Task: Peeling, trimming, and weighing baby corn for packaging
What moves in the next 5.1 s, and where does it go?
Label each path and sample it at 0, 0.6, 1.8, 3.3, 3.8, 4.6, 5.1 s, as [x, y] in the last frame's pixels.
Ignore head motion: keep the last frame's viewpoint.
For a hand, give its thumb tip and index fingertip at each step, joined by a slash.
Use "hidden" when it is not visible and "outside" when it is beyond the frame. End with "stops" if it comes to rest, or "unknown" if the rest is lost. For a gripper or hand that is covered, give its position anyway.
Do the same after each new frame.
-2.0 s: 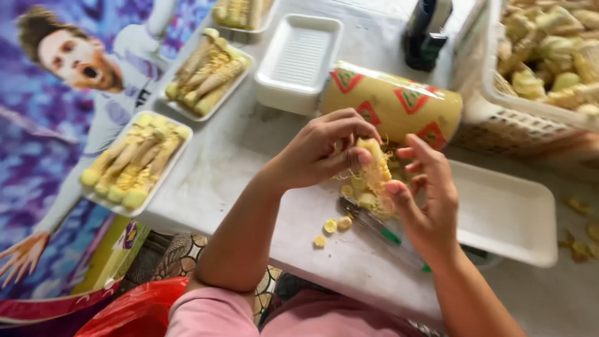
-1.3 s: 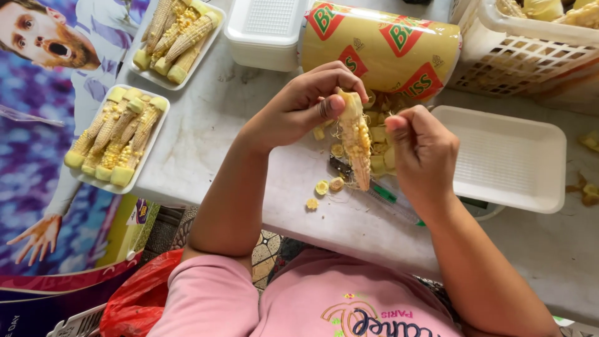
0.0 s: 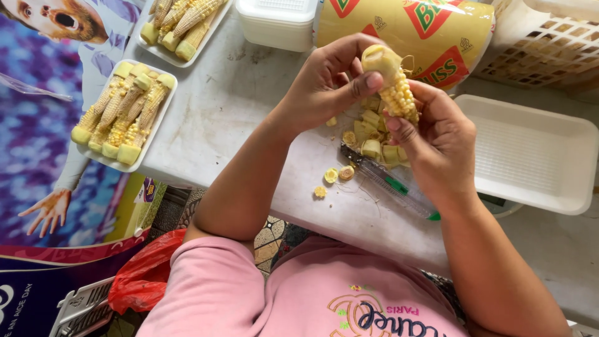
baby corn cob: [393, 86] [398, 105] [376, 108] [357, 93] [340, 66] [366, 120] [389, 116]
left hand: [381, 81]/[388, 64] [381, 86]/[398, 72] [358, 78]/[384, 74] [339, 66]/[367, 55] [316, 28]/[341, 12] [362, 78]/[392, 80] [381, 83]/[402, 74]
right hand: [389, 118]/[399, 86] [426, 100]/[430, 113] [419, 100]/[415, 111] [403, 115]/[383, 103] [392, 126]/[393, 137] [378, 126]/[392, 103] [405, 107]/[413, 90]

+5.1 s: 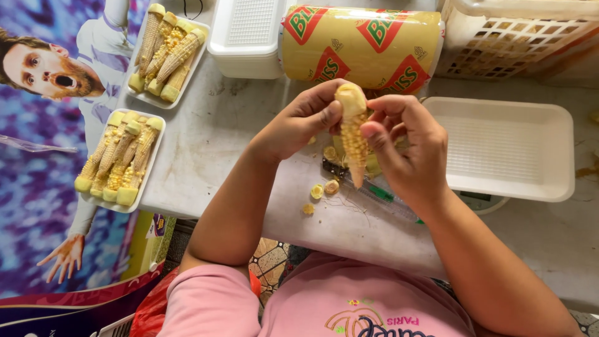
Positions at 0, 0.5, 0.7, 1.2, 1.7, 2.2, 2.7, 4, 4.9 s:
baby corn cob: [354, 133] [363, 131] [362, 128] [345, 110] [352, 104] [353, 109] [357, 111] [349, 112] [312, 97]
left hand: [341, 104]/[362, 92] [357, 107]/[359, 104] [357, 105]/[356, 106] [332, 83]/[320, 95] [337, 93]/[347, 58] [349, 104]/[345, 84] [358, 115]/[348, 98] [352, 107]/[342, 93] [295, 70]/[292, 64]
right hand: [363, 125]/[371, 107] [402, 100]/[399, 108] [367, 115]/[380, 108] [382, 115]/[377, 96] [364, 126]/[353, 108] [362, 118]/[368, 118] [367, 116]/[370, 112] [354, 127]/[368, 119] [388, 108]/[405, 100]

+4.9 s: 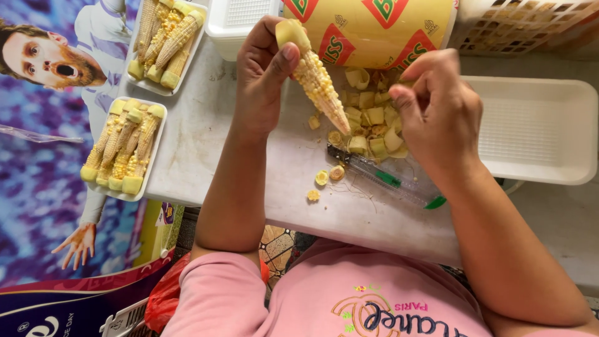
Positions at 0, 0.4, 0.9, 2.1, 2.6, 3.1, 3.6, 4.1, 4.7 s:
baby corn cob: [314, 77] [326, 76] [343, 81] [356, 89] [358, 93] [378, 110] [365, 113] [353, 113] [337, 105]
left hand: [296, 47]/[293, 41] [296, 51]/[313, 34] [323, 64]/[330, 43] [343, 69]/[333, 60] [338, 76]/[350, 55] [352, 97]/[373, 73] [337, 93]/[363, 74] [318, 86]/[354, 71] [295, 76]/[330, 55]
right hand: [396, 87]/[414, 78] [393, 89]/[396, 85] [364, 109]/[385, 121] [349, 124]/[371, 85] [372, 102]/[380, 62] [414, 79]/[410, 86] [404, 84]/[397, 100] [374, 105]/[373, 99] [383, 107]/[378, 107]

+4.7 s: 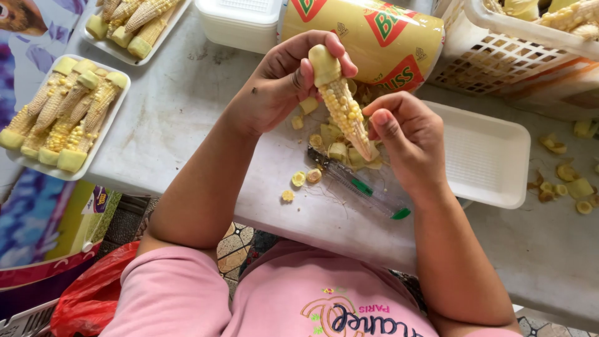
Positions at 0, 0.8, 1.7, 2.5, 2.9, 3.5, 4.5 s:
baby corn cob: [343, 103] [335, 93] [365, 116] [357, 106] [378, 96] [372, 105] [296, 62]
left hand: [309, 65]/[341, 53] [328, 50]/[335, 52] [369, 91]/[377, 86] [355, 77]/[354, 78] [343, 81]/[356, 45] [367, 86]/[372, 60] [289, 22]/[313, 37]
right hand: [378, 114]/[369, 114] [366, 113]/[371, 87] [388, 97]/[388, 97] [350, 128]/[359, 99] [369, 111]/[372, 89] [375, 111]/[365, 92] [373, 184]/[372, 144]

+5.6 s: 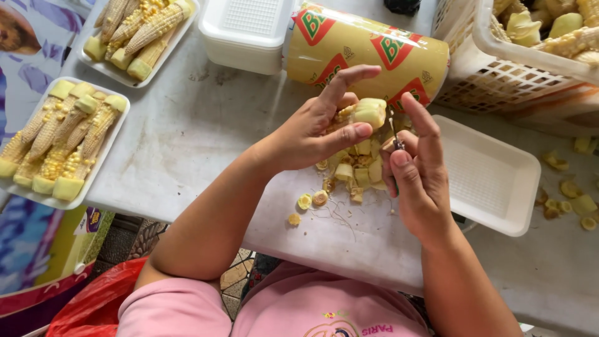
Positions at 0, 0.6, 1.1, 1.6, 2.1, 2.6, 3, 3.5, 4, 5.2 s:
baby corn cob: [356, 120] [368, 127] [372, 120] [379, 120] [380, 123] [373, 128] [338, 105] [343, 128] [364, 143] [363, 144]
clear and green utility knife: [398, 150] [394, 150] [386, 148] [388, 145] [388, 141] [394, 140] [389, 167] [364, 192] stops
left hand: [368, 128]/[380, 74] [374, 134]/[382, 119] [374, 130]/[380, 107] [380, 135]/[385, 100] [383, 138]/[386, 105] [381, 138]/[387, 109] [340, 101]/[360, 92] [330, 79]/[382, 95] [359, 103]/[394, 111] [359, 108]/[387, 106]
right hand: [402, 156]/[408, 100] [397, 155]/[394, 106] [390, 154]/[390, 106] [397, 151]/[390, 106] [395, 147]/[388, 109] [393, 150]/[391, 117] [396, 142]/[386, 119] [387, 146]/[380, 147] [389, 144]/[394, 140] [408, 131]/[399, 135]

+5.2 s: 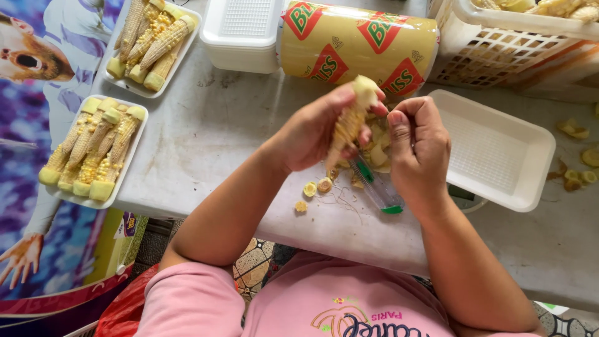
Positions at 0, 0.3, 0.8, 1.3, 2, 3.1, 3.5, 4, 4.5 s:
baby corn cob: [350, 124] [335, 99] [346, 102] [480, 150] [448, 160] [459, 168] stops
left hand: [350, 92]/[379, 89] [325, 68]/[352, 69] [346, 88]/[351, 78] [392, 156]/[396, 137] [400, 173]/[409, 155] [400, 172]/[414, 155] [383, 136]/[377, 142] [360, 112]/[364, 78] [360, 100]/[363, 87]
right hand: [400, 110]/[393, 115] [383, 119]/[383, 129] [350, 132]/[359, 109] [499, 170]/[495, 150] [467, 163]/[464, 154] [545, 147]/[550, 133] outside outside outside

